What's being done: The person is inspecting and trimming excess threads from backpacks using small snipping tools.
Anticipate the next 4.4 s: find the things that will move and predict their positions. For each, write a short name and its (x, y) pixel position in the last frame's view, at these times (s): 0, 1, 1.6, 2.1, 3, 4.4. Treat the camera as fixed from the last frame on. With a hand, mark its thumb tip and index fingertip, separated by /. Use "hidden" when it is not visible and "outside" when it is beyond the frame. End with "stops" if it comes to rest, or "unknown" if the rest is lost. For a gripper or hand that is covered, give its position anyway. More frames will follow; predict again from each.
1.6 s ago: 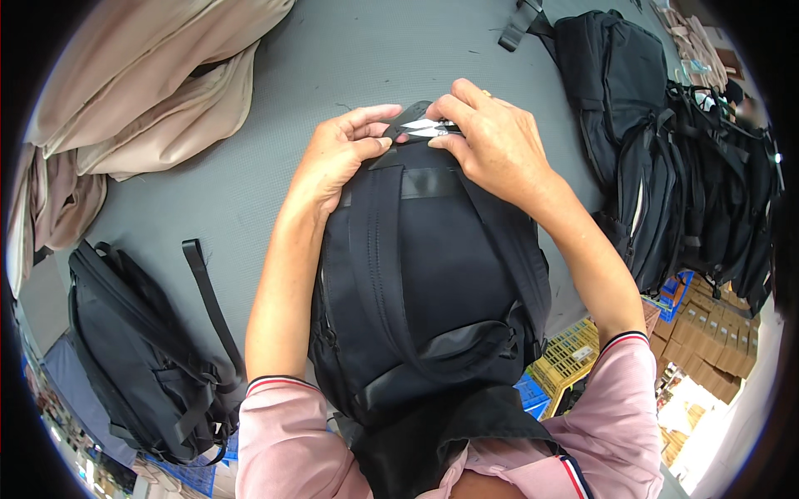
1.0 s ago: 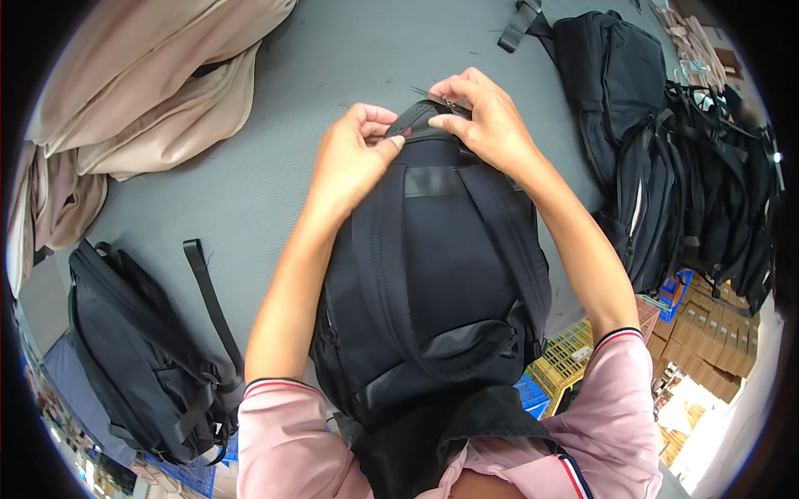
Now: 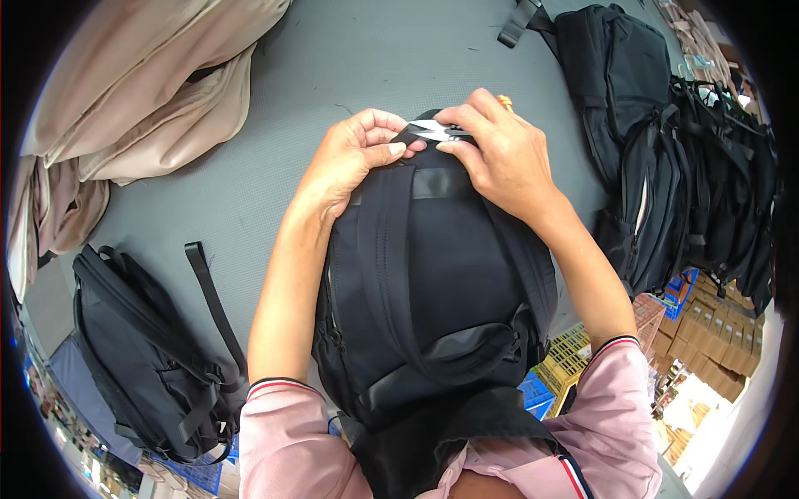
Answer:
small thread snips: (442, 132) (442, 129) (442, 126) (451, 125) (441, 132) (461, 122)
left hand: (404, 147)/(406, 128) (407, 145)/(410, 125) (408, 141)/(410, 122) (408, 140)/(413, 122) (404, 141)/(409, 123) (412, 135)/(420, 117)
right hand: (451, 142)/(449, 122) (444, 140)/(449, 123) (443, 137)/(447, 118) (438, 130)/(450, 111) (445, 143)/(448, 125) (456, 132)/(455, 111)

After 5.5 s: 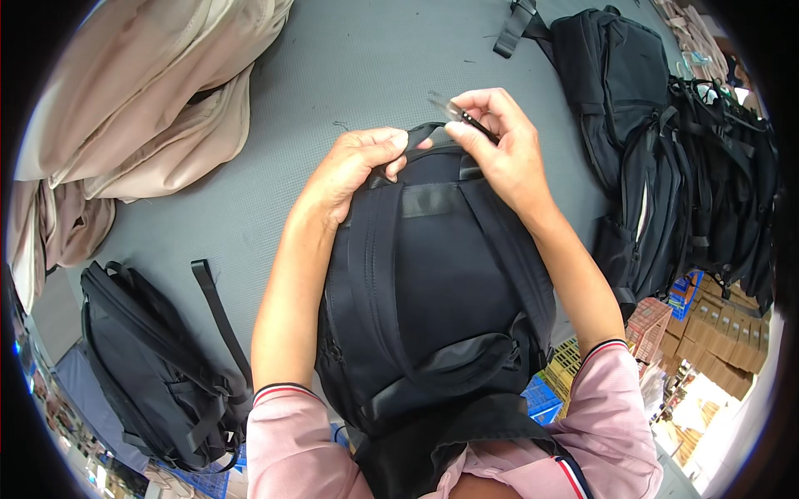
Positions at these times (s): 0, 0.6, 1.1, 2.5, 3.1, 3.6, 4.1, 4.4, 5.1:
black backpack: (433, 279) (437, 280) (442, 286) (441, 292) (451, 304) (452, 293) (451, 304) (451, 311) (451, 294)
small thread snips: (462, 116) (467, 114) (466, 153) (447, 163) (450, 163) (456, 130) (441, 156) (479, 154) (524, 132)
left hand: (407, 140)/(423, 145) (408, 145)/(417, 147) (420, 156)/(427, 153) (419, 174)/(422, 156) (413, 173)/(412, 165) (413, 140)/(405, 125) (399, 155)/(411, 126) (402, 145)/(409, 113) (399, 147)/(411, 116)
right hand: (450, 126)/(457, 102) (450, 134)/(459, 120) (463, 161)/(472, 147) (461, 173)/(468, 167) (437, 180)/(448, 161) (458, 138)/(472, 133) (433, 154)/(441, 145) (445, 153)/(453, 154) (499, 130)/(508, 132)

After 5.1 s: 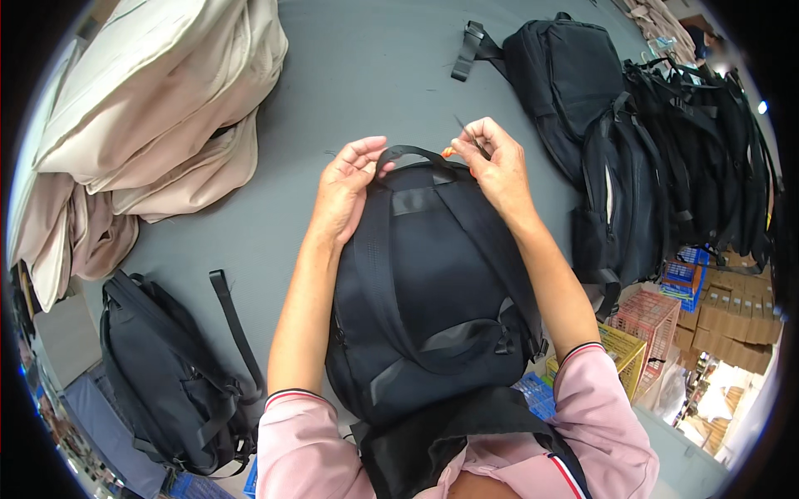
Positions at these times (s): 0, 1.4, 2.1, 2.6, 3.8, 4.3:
black backpack: (432, 284) (423, 287) (448, 318) (455, 353) (439, 311) (435, 297)
small thread snips: (474, 140) (473, 229) (546, 324) (516, 322) (468, 167) (475, 136)
left hand: (377, 166)/(384, 140) (379, 252)/(365, 232) (449, 356)/(435, 308) (396, 386)/(402, 359) (398, 171)/(397, 151) (408, 177)/(405, 151)
right hand: (453, 142)/(461, 142) (464, 233)/(469, 212) (533, 334)/(536, 314) (495, 336)/(499, 330) (456, 172)/(454, 161) (448, 143)/(449, 144)

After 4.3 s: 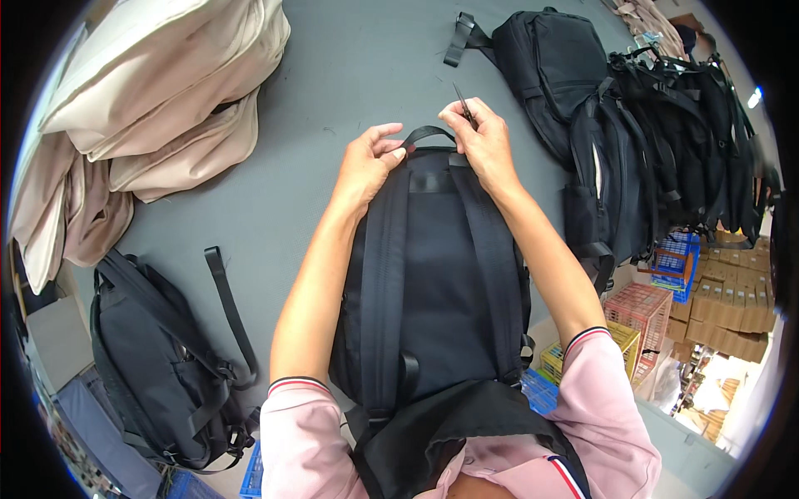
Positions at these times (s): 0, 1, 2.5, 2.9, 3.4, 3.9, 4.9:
small thread snips: (467, 111) (440, 137) (452, 131) (436, 137) (451, 139) stops
left hand: (404, 151)/(400, 128) (409, 157)/(409, 142) (407, 123)/(403, 129) (412, 122)/(407, 128) (416, 139)/(408, 108) (416, 140)/(410, 109) (401, 142)/(405, 112)
right hand: (442, 118)/(443, 120) (438, 147)/(439, 137) (445, 139)/(454, 125) (446, 146)/(444, 133) (453, 150)/(455, 134) (454, 151)/(456, 134) (447, 147)/(451, 134)

